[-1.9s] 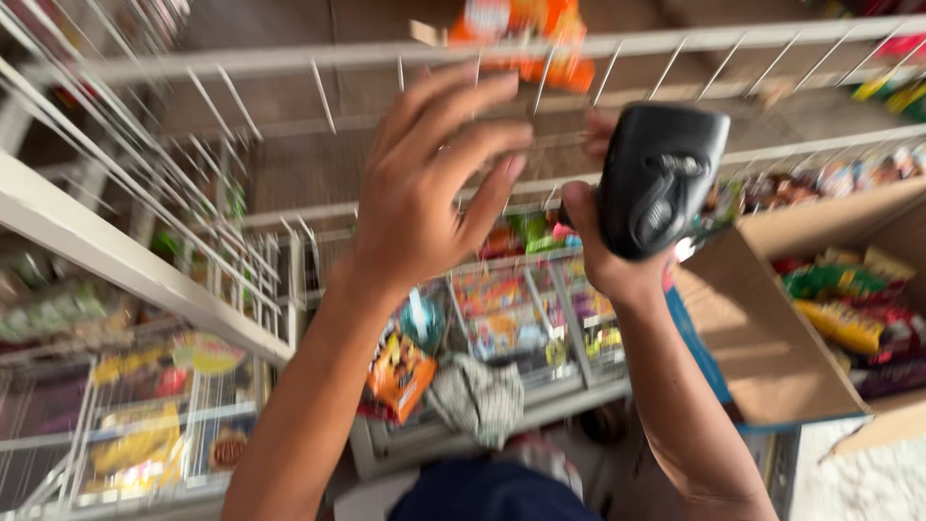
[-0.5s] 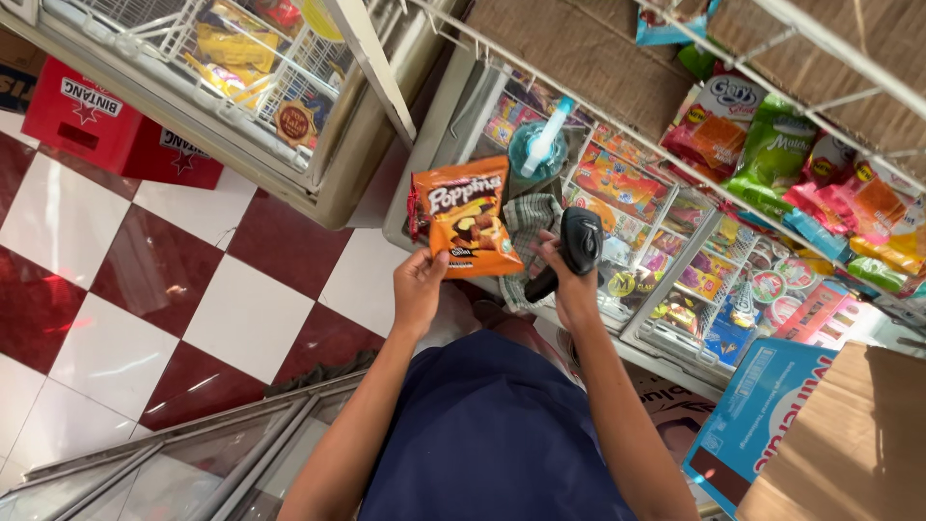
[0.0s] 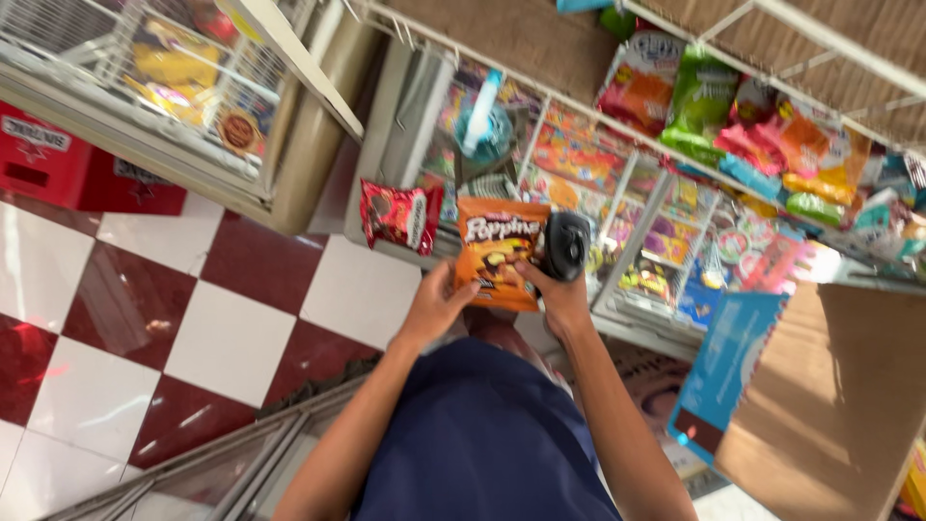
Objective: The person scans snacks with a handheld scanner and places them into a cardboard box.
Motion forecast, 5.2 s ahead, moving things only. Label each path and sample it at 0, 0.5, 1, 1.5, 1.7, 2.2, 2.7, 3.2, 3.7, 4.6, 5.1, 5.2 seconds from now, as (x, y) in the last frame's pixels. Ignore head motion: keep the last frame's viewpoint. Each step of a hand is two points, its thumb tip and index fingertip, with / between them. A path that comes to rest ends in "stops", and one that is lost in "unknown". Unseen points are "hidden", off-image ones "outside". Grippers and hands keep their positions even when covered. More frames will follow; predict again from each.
black handheld barcode scanner: (566, 246) (569, 257) (575, 255) (575, 266) (585, 268) (581, 269) (587, 272) (595, 281) (594, 265) (538, 313) (601, 278) (602, 273)
orange Poppins snack bag: (501, 253) (501, 268) (505, 263) (498, 251) (492, 260) (488, 245) (489, 247) (513, 246) (518, 240) (488, 218) (526, 246) (542, 263)
left hand: (475, 282)/(472, 269) (495, 268)/(492, 250) (483, 251)/(491, 250) (525, 279)/(496, 226) (497, 259)/(496, 243) (490, 259)/(455, 215) (491, 268)/(485, 240) (511, 276)/(511, 267) (523, 292)/(525, 285) (510, 272)/(512, 262) (523, 302)/(518, 273) (527, 309)/(523, 281)
right hand: (521, 265)/(536, 248) (524, 277)/(540, 259) (531, 271)/(547, 263) (532, 275)/(536, 274) (545, 273)/(549, 270) (535, 280)/(546, 266) (544, 284)/(558, 276) (544, 291)/(564, 281) (547, 278)/(566, 269) (509, 328)/(511, 322) (558, 284)/(569, 266) (567, 280)/(575, 259)

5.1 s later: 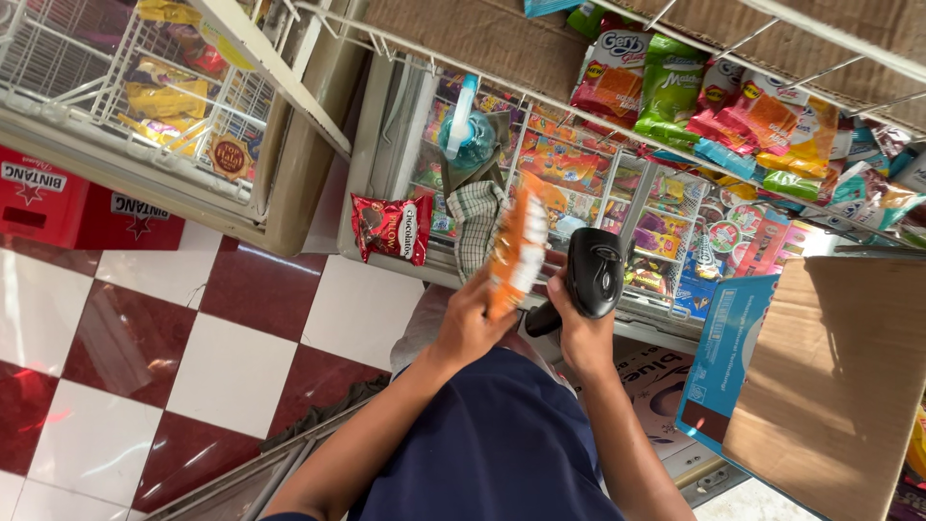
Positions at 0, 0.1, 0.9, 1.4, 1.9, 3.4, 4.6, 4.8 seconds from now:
black handheld barcode scanner: (593, 274) (595, 269) (634, 257) (728, 256) (910, 379) outside (593, 265) (543, 259)
orange Poppins snack bag: (518, 246) (535, 262) (545, 242) (629, 212) outside outside hidden hidden
left hand: (518, 301)/(512, 274) (523, 308)/(516, 281) (522, 250)/(509, 216) (585, 215)/(595, 199) (922, 228)/outside outside (517, 261)/(517, 254) (463, 254)/(463, 244)
right hand: (552, 281)/(561, 263) (560, 277)/(567, 256) (571, 273)/(597, 245) (645, 242)/(669, 238) (808, 305)/(878, 296) outside (555, 259)/(560, 252) (511, 264)/(511, 256)

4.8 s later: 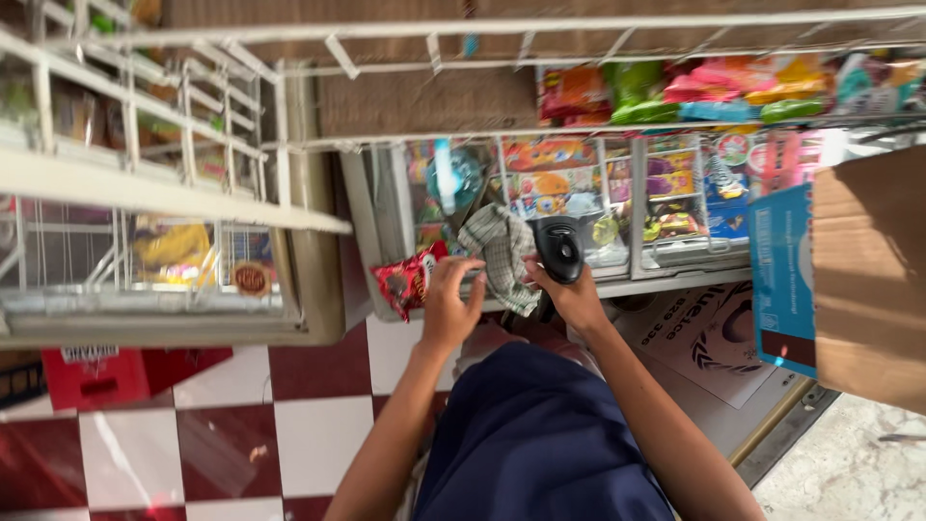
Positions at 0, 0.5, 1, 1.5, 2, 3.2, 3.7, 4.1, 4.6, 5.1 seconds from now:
black handheld barcode scanner: (560, 250) (499, 268) (531, 246) (571, 246) (588, 251) (596, 260) (608, 255) (613, 258) (618, 263) (624, 271)
red Chocolatos Pillow snack bag: (408, 281) (419, 266) (432, 268) (456, 278) (488, 273) (522, 279) (531, 283) (530, 273) (549, 252) (564, 243)
left hand: (482, 274)/(478, 265) (444, 278)/(399, 245) (444, 273)/(404, 241) (475, 283)/(436, 239) (523, 316)/(475, 241) (522, 282)/(495, 224) (526, 290)/(509, 237) (527, 281)/(506, 231) (529, 273)/(512, 251) (535, 267)/(540, 261)
right hand: (531, 266)/(528, 258) (479, 292)/(480, 282) (496, 268)/(502, 258) (533, 273)/(544, 263) (545, 271)/(558, 261) (555, 278)/(564, 271) (563, 268)/(576, 267) (573, 269)/(577, 269) (574, 274)/(586, 271) (578, 280)/(596, 272)

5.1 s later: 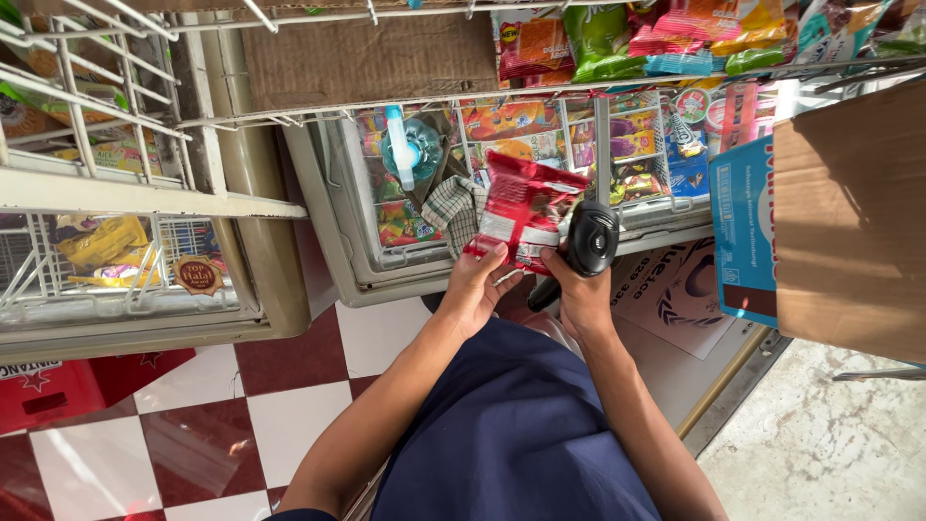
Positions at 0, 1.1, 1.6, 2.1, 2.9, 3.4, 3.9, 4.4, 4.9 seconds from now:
black handheld barcode scanner: (590, 240) (551, 282) (636, 249) (764, 232) outside outside outside outside outside
red Chocolatos Pillow snack bag: (525, 213) (505, 202) (560, 224) (682, 212) outside hidden hidden hidden outside
left hand: (501, 245)/(506, 238) (503, 231)/(504, 230) (538, 251)/(531, 216) (631, 262)/(624, 170) outside outside outside outside outside
right hand: (546, 254)/(563, 244) (524, 310)/(526, 305) (581, 264)/(599, 252) (677, 238)/(719, 190) outside outside outside outside outside

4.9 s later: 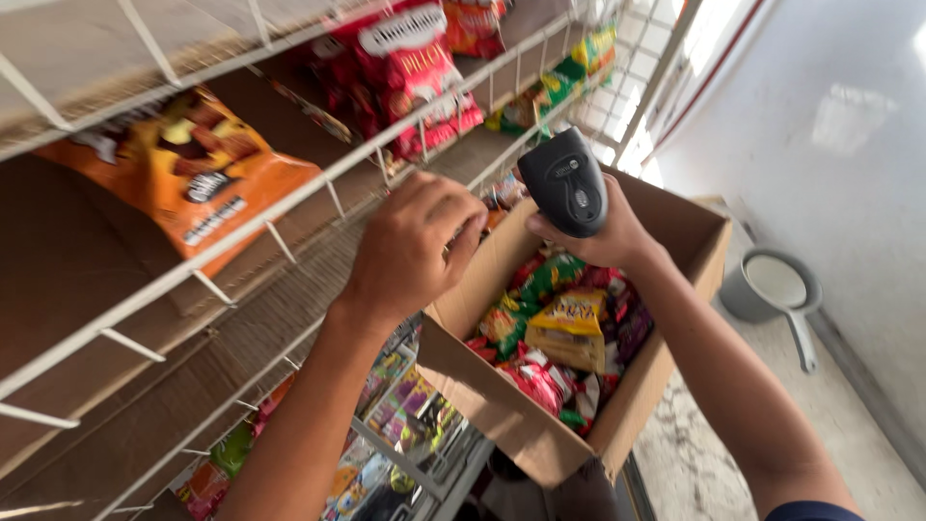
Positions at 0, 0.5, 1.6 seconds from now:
black handheld barcode scanner: (564, 182) (613, 252) (594, 279)
left hand: (482, 217)/(476, 212) (547, 329)/(550, 280) (548, 282)/(547, 247)
right hand: (531, 225)/(547, 207) (595, 288)/(607, 271) (617, 305)/(598, 270)

